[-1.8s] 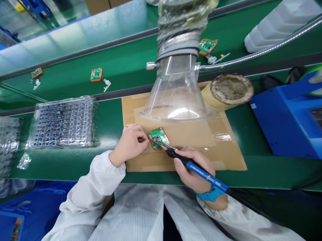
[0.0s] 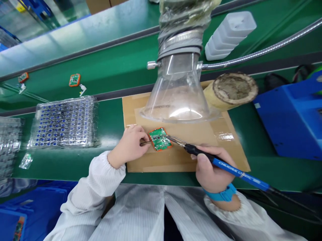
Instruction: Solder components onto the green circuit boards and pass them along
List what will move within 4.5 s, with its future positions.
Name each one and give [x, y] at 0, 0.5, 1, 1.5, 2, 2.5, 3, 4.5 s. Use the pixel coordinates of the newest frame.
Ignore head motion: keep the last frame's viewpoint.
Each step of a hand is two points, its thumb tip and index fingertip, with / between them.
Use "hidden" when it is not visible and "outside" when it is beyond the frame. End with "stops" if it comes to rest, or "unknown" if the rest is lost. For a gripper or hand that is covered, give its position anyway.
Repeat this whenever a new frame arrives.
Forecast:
blue and black soldering iron: [217, 162] [213, 156] [206, 154] [217, 162] [219, 161] [224, 164] [176, 159] [181, 161]
green circuit board in orange case: [160, 139] [110, 99] [20, 85] stops
green circuit board in orange case: [74, 80] [74, 80] [65, 79] [124, 114] [133, 113] stops
green circuit board in orange case: [128, 28] [128, 28] [128, 28] [128, 28] [128, 28] [103, 85] [157, 153] [161, 154]
left hand: [148, 143]/[147, 146] [107, 95]/[105, 97] [81, 87]/[71, 84] [121, 107]/[114, 109] [138, 76]/[133, 71] [107, 98]/[99, 99] [117, 131]/[115, 135] [101, 129]/[101, 130]
right hand: [195, 153]/[195, 149] [199, 146]/[199, 148] [195, 150]/[194, 148] [199, 154]/[199, 152] [204, 153]/[203, 151] [208, 157]/[204, 153] [167, 158]/[165, 144] [168, 156]/[168, 143]

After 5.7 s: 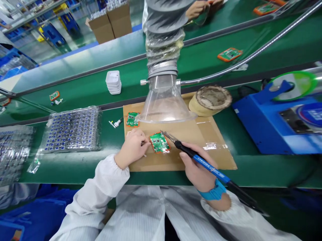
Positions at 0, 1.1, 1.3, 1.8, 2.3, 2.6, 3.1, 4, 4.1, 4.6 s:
blue and black soldering iron: [198, 159] [191, 165] [190, 166] [191, 167] [204, 160] [205, 159] [203, 160] [171, 158] stops
green circuit board in orange case: [133, 119] [133, 119] [133, 119] [133, 119] [133, 119] [133, 119] [133, 119] [158, 141] stops
green circuit board in orange case: [159, 142] [158, 139] [158, 140] [158, 139] [158, 139] [158, 139] [77, 87] stops
left hand: [149, 143]/[147, 147] [148, 143]/[146, 147] [148, 143]/[146, 147] [148, 143]/[146, 147] [148, 143]/[146, 148] [146, 143]/[143, 145] [109, 98]/[104, 94] [77, 133]/[80, 133] [66, 135]/[68, 135] [71, 135]/[72, 137]
right hand: [180, 151]/[181, 144] [173, 156]/[173, 153] [171, 157]/[172, 155] [173, 158]/[173, 155] [187, 152]/[187, 150] [187, 153]/[188, 150] [187, 153]/[187, 151] [164, 157]/[162, 147] stops

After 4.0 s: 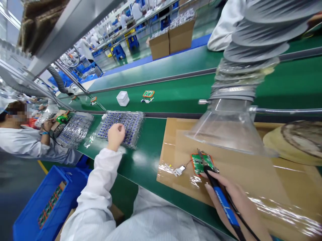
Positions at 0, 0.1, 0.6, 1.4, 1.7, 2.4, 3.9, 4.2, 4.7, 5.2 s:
blue and black soldering iron: [217, 189] [217, 189] [218, 190] [238, 192] [236, 188] [234, 189] [256, 197] [271, 208] [258, 206] [251, 207]
green circuit board in orange case: [202, 163] [202, 163] [203, 164] [207, 163] [207, 163] [210, 162] [205, 162] [207, 161] stops
left hand: [123, 128]/[124, 128] [114, 127]/[115, 127] [117, 127]/[117, 129] [203, 175]/[195, 173] [208, 180]/[205, 182] [205, 174]/[199, 177] [186, 159]/[186, 164] [191, 161]/[190, 165] [188, 159]/[187, 164] [189, 160]/[187, 164]
right hand: [207, 184]/[206, 171] [206, 184]/[205, 171] [208, 184]/[207, 170] [215, 179]/[221, 169] [208, 175]/[217, 167] [210, 173]/[217, 169] [227, 178]/[231, 172] [240, 189]/[241, 187] [228, 185]/[230, 185] [223, 187]/[226, 185]

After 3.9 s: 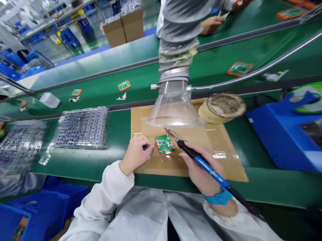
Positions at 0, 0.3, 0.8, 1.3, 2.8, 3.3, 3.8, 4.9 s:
blue and black soldering iron: [199, 160] [208, 164] [202, 166] [198, 169] [218, 167] hidden hidden hidden
green circuit board in orange case: [165, 144] [166, 141] [166, 140] [165, 139] [152, 129] [78, 92] stops
green circuit board in orange case: [124, 86] [124, 86] [124, 86] [124, 86] [124, 86] [124, 86] [76, 81] hidden
left hand: [153, 145]/[153, 149] [156, 145]/[156, 149] [154, 145]/[154, 149] [155, 145]/[154, 150] [143, 128]/[141, 130] [98, 100]/[94, 99] [88, 95]/[88, 98] [80, 134]/[82, 137]
right hand: [181, 152]/[183, 146] [190, 157]/[191, 154] [183, 157]/[184, 156] [180, 160]/[181, 157] [199, 156]/[200, 156] unknown

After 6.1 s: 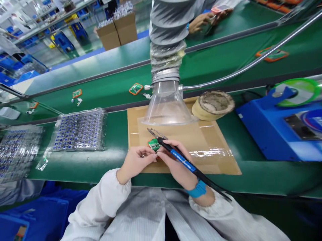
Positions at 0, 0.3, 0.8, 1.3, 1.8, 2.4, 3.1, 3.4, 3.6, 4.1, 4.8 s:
blue and black soldering iron: [175, 153] [176, 156] [195, 166] [189, 168] [189, 170] [196, 168] [227, 168] [187, 173] [185, 173] [234, 160] [226, 159]
green circuit board in orange case: [155, 145] [156, 145] [158, 145] [157, 144] [157, 144] [157, 144] [159, 144] [160, 143] [159, 143] [159, 143] [142, 137]
left hand: [159, 156]/[157, 158] [152, 152]/[152, 156] [147, 150]/[147, 154] [148, 150]/[147, 154] [148, 150]/[147, 154] [148, 150]/[147, 154] [148, 149]/[147, 154] [148, 149]/[147, 154] [148, 149]/[147, 155] [148, 149]/[146, 155] [138, 135]/[134, 136]
right hand: [159, 152]/[163, 144] [162, 151]/[165, 144] [179, 160]/[178, 157] [172, 161]/[173, 159] [172, 162]/[173, 160] [178, 161]/[180, 159] [205, 156]/[207, 153] [172, 164]/[171, 161] [170, 165]/[169, 161] [205, 153]/[209, 151] [210, 148]/[218, 145]

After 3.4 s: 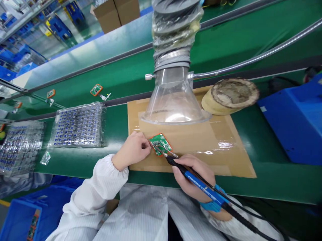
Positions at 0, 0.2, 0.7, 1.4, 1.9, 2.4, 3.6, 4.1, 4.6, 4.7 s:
blue and black soldering iron: [191, 177] [189, 176] [251, 165] [240, 163] hidden hidden [176, 153] [176, 154] [177, 156] [170, 157]
green circuit board in orange case: [160, 144] [159, 144] [159, 145] [140, 140] [54, 88] stops
green circuit board in orange case: [96, 90] [96, 90] [96, 90] [96, 90] [70, 92] [102, 99] [148, 156] [151, 164] [154, 174] [146, 169]
left hand: [149, 147]/[148, 152] [149, 147]/[147, 152] [148, 147]/[147, 153] [138, 132]/[133, 133] [87, 87]/[85, 90] [104, 102]/[104, 107] [153, 143]/[154, 135] [71, 141]/[74, 140] [70, 140]/[71, 141] [72, 138]/[74, 139]
right hand: [174, 166]/[174, 163] [173, 166]/[171, 163] [214, 155]/[219, 152] [220, 149]/[230, 146] unknown

